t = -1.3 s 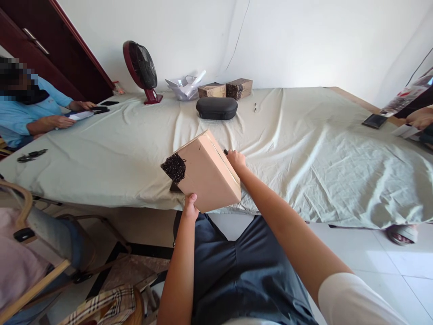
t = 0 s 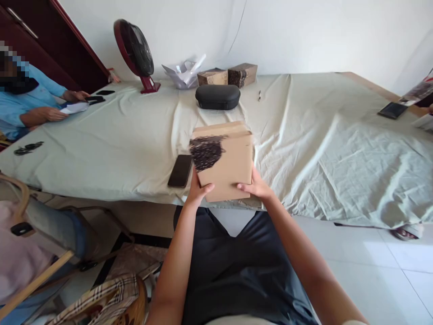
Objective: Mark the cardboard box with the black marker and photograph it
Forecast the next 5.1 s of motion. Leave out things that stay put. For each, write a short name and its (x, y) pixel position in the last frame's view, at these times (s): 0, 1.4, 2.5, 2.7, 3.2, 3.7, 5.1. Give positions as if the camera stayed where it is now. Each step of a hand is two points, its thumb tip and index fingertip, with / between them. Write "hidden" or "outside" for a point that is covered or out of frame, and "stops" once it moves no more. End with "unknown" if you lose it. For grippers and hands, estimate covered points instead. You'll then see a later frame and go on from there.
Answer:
cardboard box with black scribbles: (223, 162) (221, 153) (220, 151) (220, 151) (219, 157) (227, 147) (229, 160)
black smartphone: (180, 171) (187, 166) (187, 161) (186, 161) (176, 169) stops
left hand: (212, 185)/(205, 165) (202, 174)/(149, 154) (193, 163)/(175, 154) (187, 159)/(179, 149) (206, 158)/(189, 143) (194, 164)/(189, 161) (208, 182)/(184, 150)
right hand: (240, 184)/(243, 149) (230, 186)/(243, 149) (232, 182)/(247, 148) (235, 181)/(248, 148) (247, 178)/(251, 148) (245, 176)/(245, 155) (258, 170)/(253, 154)

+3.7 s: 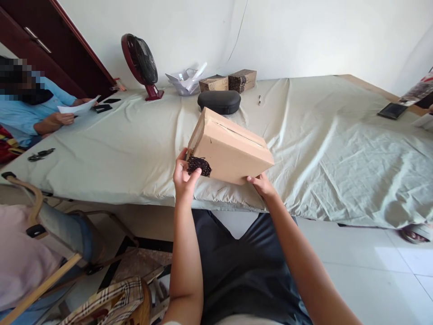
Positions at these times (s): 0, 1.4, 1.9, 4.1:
cardboard box with black scribbles: (229, 149) (230, 162) (230, 162) (234, 161)
left hand: (197, 166)/(192, 163) (211, 183)/(187, 153) (209, 183)/(185, 152) (216, 179)/(221, 158)
right hand: (247, 177)/(246, 156) (259, 171)/(254, 155) (259, 171)/(252, 155) (263, 168)/(249, 161)

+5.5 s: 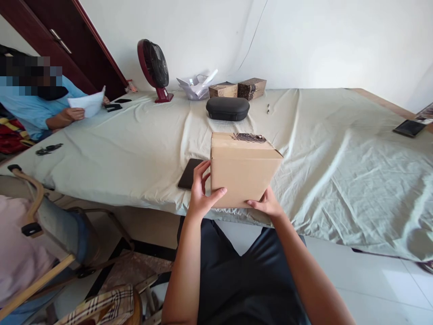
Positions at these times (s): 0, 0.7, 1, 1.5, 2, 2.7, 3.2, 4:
cardboard box with black scribbles: (242, 170) (228, 166) (246, 166) (240, 179) (239, 183) (245, 181) (250, 201) (251, 209)
left hand: (226, 189)/(210, 163) (224, 190)/(211, 169) (221, 190)/(203, 162) (211, 208)/(187, 162) (213, 208)/(196, 163) (218, 202)/(205, 165) (222, 221)/(211, 171) (225, 215)/(214, 179)
right hand: (246, 203)/(248, 175) (257, 193)/(264, 163) (261, 195)/(263, 173) (278, 202)/(287, 161) (274, 206)/(280, 169) (266, 215)/(289, 168) (270, 232)/(291, 173) (293, 245)/(305, 171)

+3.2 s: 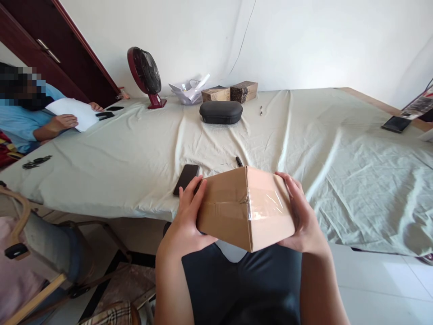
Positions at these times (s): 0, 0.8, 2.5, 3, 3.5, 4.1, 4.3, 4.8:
cardboard box with black scribbles: (246, 208) (247, 217) (243, 199) (236, 207) (222, 196) (211, 186) (214, 185) (216, 182)
black marker: (239, 162) (239, 162) hidden hidden hidden (240, 155) (244, 153) (264, 143)
left hand: (219, 230)/(205, 180) (222, 223)/(207, 189) (231, 223)/(215, 199) (222, 218)/(210, 209) (209, 216)/(193, 172) (202, 201)/(181, 171) (205, 204)/(183, 172) (206, 205)/(184, 171)
right hand: (268, 239)/(285, 178) (291, 253)/(299, 174) (252, 239)/(254, 191) (246, 239)/(244, 198) (239, 231)/(241, 189) (240, 164)/(239, 163) (241, 169)/(239, 166) (248, 135)/(242, 134)

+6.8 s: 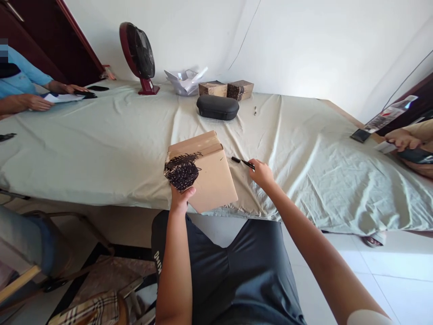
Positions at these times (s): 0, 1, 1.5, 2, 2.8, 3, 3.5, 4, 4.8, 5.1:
cardboard box with black scribbles: (202, 172) (203, 172) (207, 172) (222, 165) (222, 163) (224, 162) (226, 161) (230, 158) (226, 153) (241, 159)
black smartphone: hidden hidden hidden (186, 167) (161, 188) (183, 177) (189, 175) (187, 159) (186, 163) (186, 164)
left hand: (194, 188)/(180, 166) (194, 189)/(187, 173) (198, 189)/(187, 168) (196, 167)/(185, 161) (177, 179)/(154, 172) (208, 178)/(179, 174) (211, 174)/(182, 168) (195, 162)/(180, 156) (199, 176)/(183, 143) (215, 178)/(208, 153)
right hand: (251, 169)/(247, 163) (231, 160)/(231, 157) (233, 158)/(230, 151) (229, 193)/(231, 164) (230, 189)/(231, 163) (228, 188)/(231, 164) (229, 187)/(231, 163) (236, 178)/(236, 160) (251, 187)/(246, 165) (254, 187)/(261, 161)

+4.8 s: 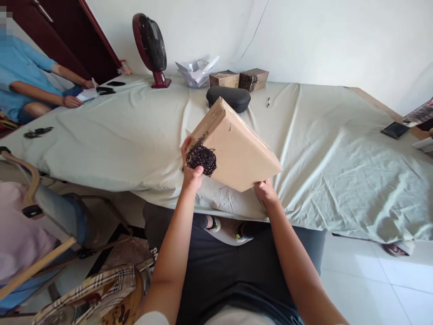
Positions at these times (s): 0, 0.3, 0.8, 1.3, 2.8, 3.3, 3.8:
cardboard box with black scribbles: (231, 148) (248, 155) (243, 162) (242, 169) (237, 162) (238, 170) (240, 178)
left hand: (203, 170)/(190, 138) (220, 173)/(215, 148) (223, 182)/(207, 145) (222, 188)/(208, 150) (213, 186)/(192, 147) unknown
right hand: (256, 184)/(253, 161) (260, 184)/(269, 158) (262, 186)/(275, 157) (256, 191)/(260, 168) (261, 193)/(270, 162) unknown

